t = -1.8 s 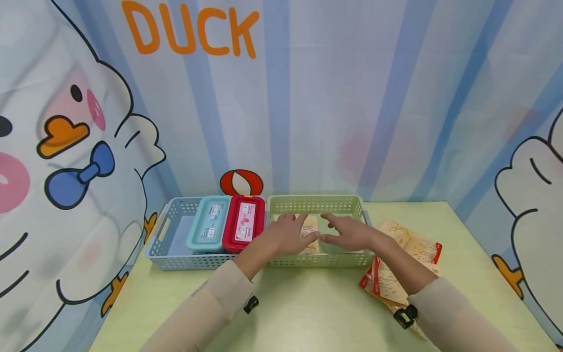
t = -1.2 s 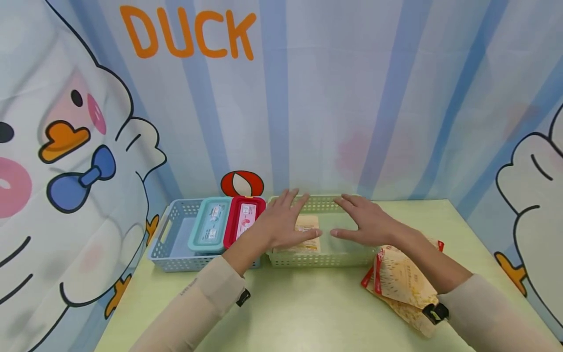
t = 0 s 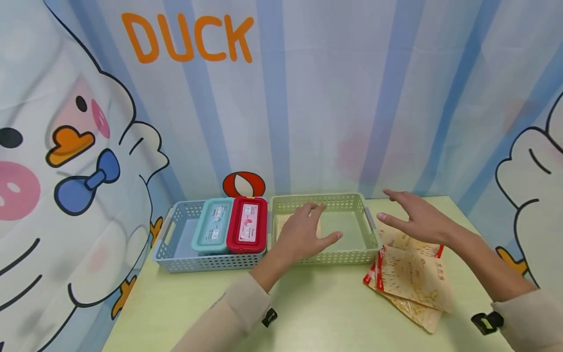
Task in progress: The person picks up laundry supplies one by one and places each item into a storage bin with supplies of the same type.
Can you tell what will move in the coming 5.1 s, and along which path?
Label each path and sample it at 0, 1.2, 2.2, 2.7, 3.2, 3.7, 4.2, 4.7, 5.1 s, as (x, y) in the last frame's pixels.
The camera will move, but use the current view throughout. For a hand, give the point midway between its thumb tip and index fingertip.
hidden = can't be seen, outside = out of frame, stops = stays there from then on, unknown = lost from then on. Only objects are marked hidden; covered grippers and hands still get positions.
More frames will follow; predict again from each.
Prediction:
yellow laundry pouch with red top: (413, 278) (419, 279) (419, 278) (416, 261) (407, 241) (404, 221) (391, 209) (375, 194) (365, 186)
left hand: (329, 217) (387, 283) (385, 276) (374, 263) (370, 252) (366, 238) (354, 223) (341, 210) (332, 202)
right hand: (373, 202) (402, 234) (409, 250) (418, 235) (421, 222) (420, 210) (407, 196) (397, 181) (385, 174)

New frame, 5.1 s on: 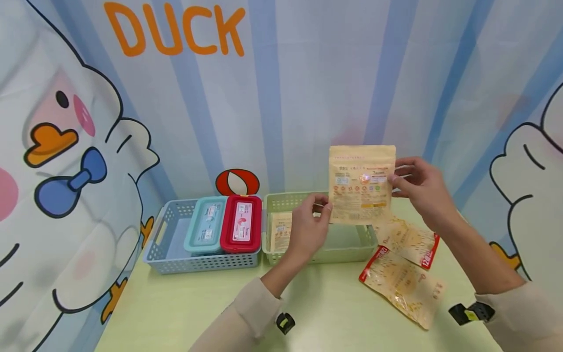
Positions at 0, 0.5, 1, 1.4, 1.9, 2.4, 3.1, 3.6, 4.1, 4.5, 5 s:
yellow laundry pouch with red top: (362, 185) (348, 176) (339, 175) (331, 178) (330, 186) (332, 201) (334, 213) (333, 220) (330, 223) stops
left hand: (327, 201) (317, 192) (309, 189) (307, 188) (309, 195) (313, 207) (315, 216) (316, 221) (320, 233) (320, 237) (321, 239)
right hand: (381, 172) (370, 170) (360, 174) (352, 176) (349, 183) (349, 193) (345, 206) (340, 213) (334, 216) (332, 221) (332, 224)

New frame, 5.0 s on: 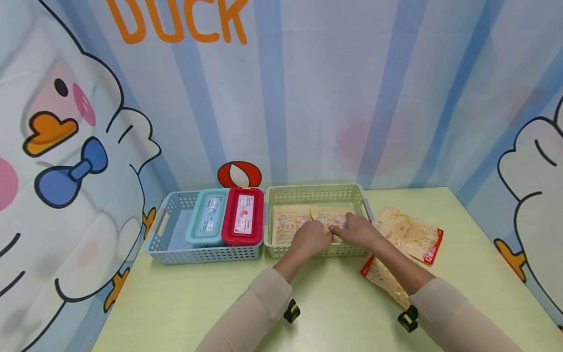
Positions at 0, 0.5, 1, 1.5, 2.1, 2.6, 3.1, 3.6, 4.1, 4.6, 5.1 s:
left hand: (323, 233) (323, 235) (322, 236) (322, 235) (322, 226) (321, 221) (320, 209) (323, 211) (337, 213) (368, 245) (377, 273)
right hand: (334, 219) (333, 217) (333, 218) (333, 217) (334, 210) (338, 208) (343, 206) (351, 206) (361, 201) (376, 199) (391, 213)

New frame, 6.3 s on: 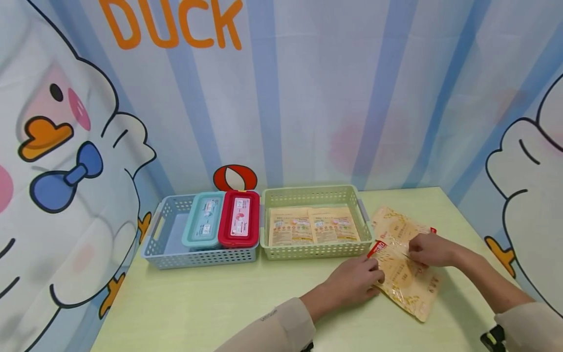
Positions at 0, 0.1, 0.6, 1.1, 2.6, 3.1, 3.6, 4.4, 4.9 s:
yellow laundry pouch with red top: (406, 279) (405, 279) (406, 279) (404, 279) (388, 219) (378, 198) (365, 183) (339, 174) (331, 174)
left hand: (372, 278) (371, 278) (372, 275) (368, 272) (355, 227) (345, 206) (332, 192) (309, 181) (306, 182)
right hand: (401, 252) (402, 252) (404, 256) (409, 258) (401, 213) (392, 193) (381, 178) (362, 174) (355, 173)

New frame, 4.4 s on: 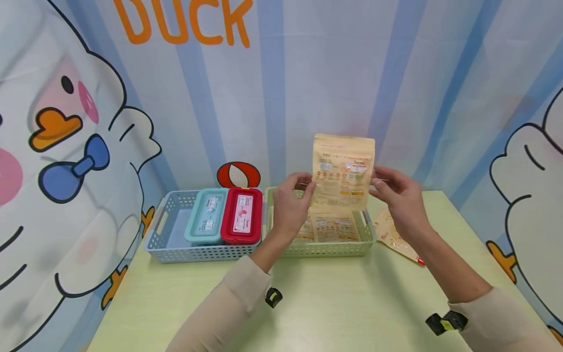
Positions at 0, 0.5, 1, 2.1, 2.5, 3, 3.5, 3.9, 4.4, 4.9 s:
yellow laundry pouch with red top: (342, 173) (336, 174) (330, 180) (304, 207) (299, 212) (301, 220) stops
left hand: (312, 180) (309, 181) (304, 185) (292, 210) (291, 215) (295, 221) (292, 226) stops
right hand: (365, 174) (358, 174) (351, 178) (322, 203) (317, 207) (316, 212) stops

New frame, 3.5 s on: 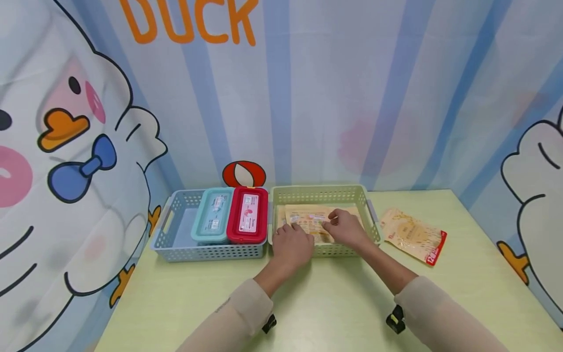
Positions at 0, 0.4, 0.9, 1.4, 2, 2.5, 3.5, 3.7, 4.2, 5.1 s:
left hand: (298, 225) (299, 225) (299, 225) (299, 226) (306, 218) (307, 205) (320, 198) (325, 201) (343, 205) (379, 228)
right hand: (322, 217) (321, 218) (322, 218) (321, 214) (319, 209) (328, 204) (351, 194) (357, 192) (367, 188) (392, 184)

